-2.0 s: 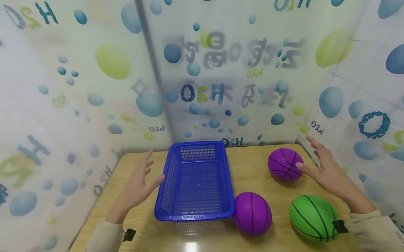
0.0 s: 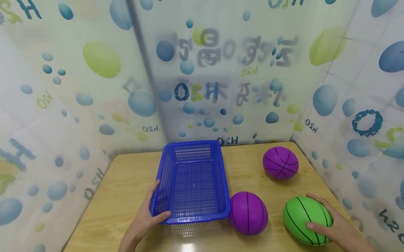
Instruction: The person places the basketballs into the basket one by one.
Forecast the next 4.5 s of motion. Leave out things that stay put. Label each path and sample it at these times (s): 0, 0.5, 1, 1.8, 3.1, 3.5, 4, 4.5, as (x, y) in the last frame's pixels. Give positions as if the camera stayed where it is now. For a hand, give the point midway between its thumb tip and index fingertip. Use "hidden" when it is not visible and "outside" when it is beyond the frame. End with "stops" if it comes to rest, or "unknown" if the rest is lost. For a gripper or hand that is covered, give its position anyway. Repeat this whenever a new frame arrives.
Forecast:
green basketball: (307, 220) (309, 219) (307, 183) (249, 150) (202, 179) (201, 192) (197, 162) (197, 162)
right hand: (304, 205) (307, 205) (307, 171) (249, 141) (195, 172) (191, 190) (196, 186) (202, 178)

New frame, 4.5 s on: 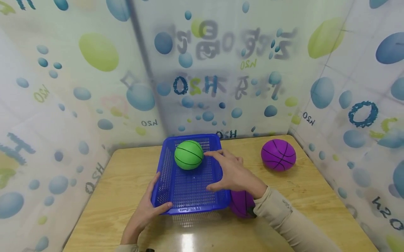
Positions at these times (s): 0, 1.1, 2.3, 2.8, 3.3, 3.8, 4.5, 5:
purple basketball: (278, 155) (278, 155) (278, 155) (279, 156) (281, 156) (281, 157) (266, 139) (234, 136)
right hand: (202, 171) (265, 97) (284, 129) (277, 146) (279, 148) (279, 149) (265, 132) (233, 132)

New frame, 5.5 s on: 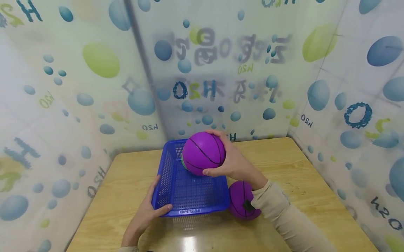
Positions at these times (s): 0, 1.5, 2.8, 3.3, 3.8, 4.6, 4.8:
purple basketball: (204, 154) (193, 180) (201, 188) stops
right hand: (202, 151) (197, 177) (217, 147) (252, 124) (255, 147) (238, 190) (238, 190)

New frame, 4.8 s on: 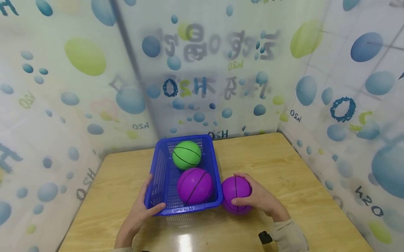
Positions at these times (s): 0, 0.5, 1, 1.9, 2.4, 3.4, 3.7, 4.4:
purple basketball: (238, 195) (238, 194) (250, 155) (217, 133) (192, 134) (163, 129) (160, 129) (157, 131)
right hand: (230, 186) (231, 184) (249, 147) (214, 126) (188, 127) (159, 123) (156, 122) (153, 126)

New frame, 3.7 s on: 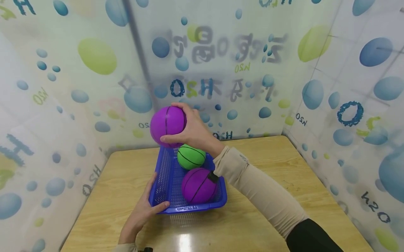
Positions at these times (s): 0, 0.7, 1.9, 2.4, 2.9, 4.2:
purple basketball: (169, 127) (165, 130) (171, 148) (172, 154) (173, 157) (171, 165)
right hand: (164, 120) (161, 124) (164, 143) (165, 149) (165, 153) (172, 148)

